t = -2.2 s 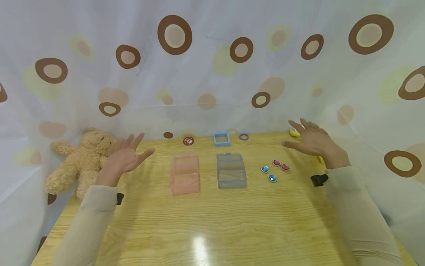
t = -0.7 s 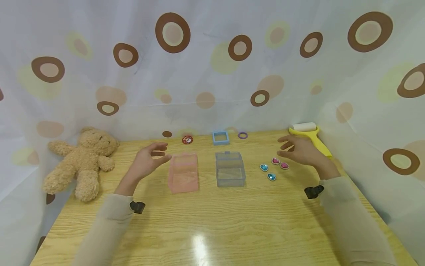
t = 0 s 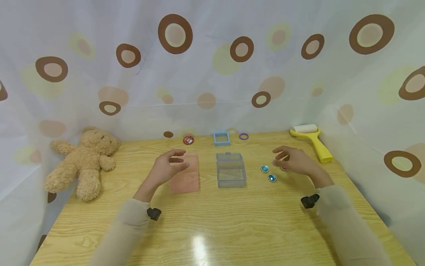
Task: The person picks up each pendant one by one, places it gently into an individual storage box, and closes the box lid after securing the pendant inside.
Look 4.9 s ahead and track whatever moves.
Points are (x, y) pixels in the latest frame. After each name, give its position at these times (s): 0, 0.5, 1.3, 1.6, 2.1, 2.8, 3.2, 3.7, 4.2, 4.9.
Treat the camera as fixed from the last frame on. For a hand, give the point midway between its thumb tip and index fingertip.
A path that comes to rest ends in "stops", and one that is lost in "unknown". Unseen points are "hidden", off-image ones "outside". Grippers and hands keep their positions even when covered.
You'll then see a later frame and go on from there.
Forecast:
blue heart pendant: (265, 168) (265, 168) (265, 168) (265, 168) (265, 168) (265, 169) (267, 167) (261, 162) (253, 160) (240, 164)
left hand: (194, 156) (207, 161) (220, 165) (224, 168) (226, 171) stops
right hand: (276, 156) (272, 161) (268, 164) (268, 166) (267, 168) (267, 168) (269, 166) (264, 162) (256, 160) (245, 163)

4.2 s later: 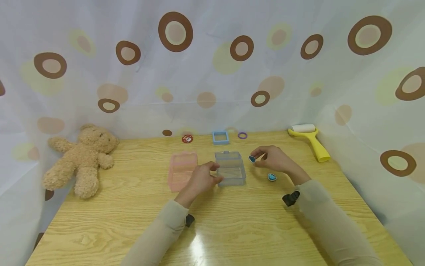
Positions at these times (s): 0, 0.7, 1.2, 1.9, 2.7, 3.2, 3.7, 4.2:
blue heart pendant: (252, 159) (240, 162) (235, 166) (232, 171) (231, 175) stops
right hand: (255, 159) (244, 162) (240, 166) (236, 171) (235, 171) (238, 168) (248, 162) (260, 163)

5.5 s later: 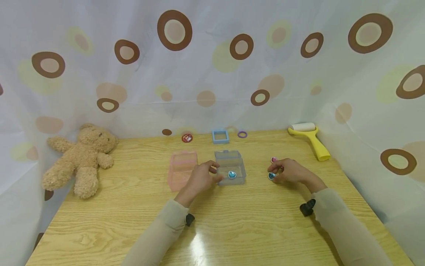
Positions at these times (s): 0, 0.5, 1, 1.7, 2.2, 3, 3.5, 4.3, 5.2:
blue heart pendant: (232, 174) (232, 174) (232, 174) (232, 174) (232, 174) (232, 174) (232, 174) (223, 174) (221, 174)
blue heart pendant: (272, 176) (271, 175) (270, 171) (258, 162) (245, 159) (234, 166) (232, 170) (231, 175) (232, 175)
right hand: (273, 174) (273, 174) (272, 170) (260, 162) (248, 159) (238, 166) (235, 169) (236, 169) (244, 158)

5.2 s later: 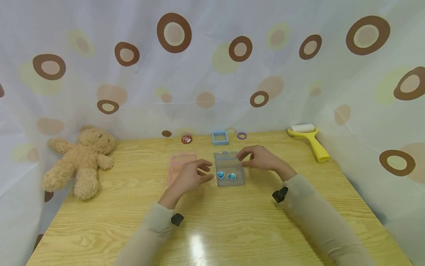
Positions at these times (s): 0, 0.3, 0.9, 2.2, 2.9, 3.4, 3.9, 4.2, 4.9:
pink heart pendant: (274, 162) (274, 162) (274, 162) (274, 162) (274, 161) (273, 161) (272, 160) (270, 158) (263, 156)
left hand: (218, 169) (210, 167) (194, 167) (178, 171) (180, 174) stops
right hand: (243, 159) (247, 157) (257, 154) (273, 156) (276, 159) (275, 160) (273, 158) (271, 158) (265, 156)

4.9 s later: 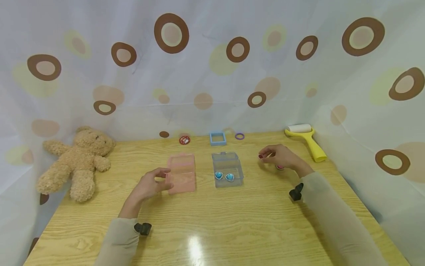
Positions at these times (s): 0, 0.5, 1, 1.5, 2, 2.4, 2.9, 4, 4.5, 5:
pink heart pendant: (261, 156) (254, 155) (248, 154) (240, 155) (235, 156) (225, 158) (214, 159) (199, 163) (190, 169) (185, 174)
right hand: (263, 157) (257, 155) (250, 155) (243, 155) (238, 156) (229, 158) (218, 159) (203, 163) (195, 169) (191, 174)

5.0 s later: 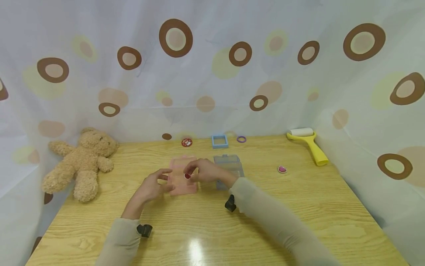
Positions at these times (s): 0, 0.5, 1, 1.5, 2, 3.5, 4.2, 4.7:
pink heart pendant: (187, 176) (185, 179) (185, 181) (187, 184) stops
right hand: (193, 176) (191, 179) (191, 180) (191, 179) (193, 174) (223, 159) (242, 156) (256, 155)

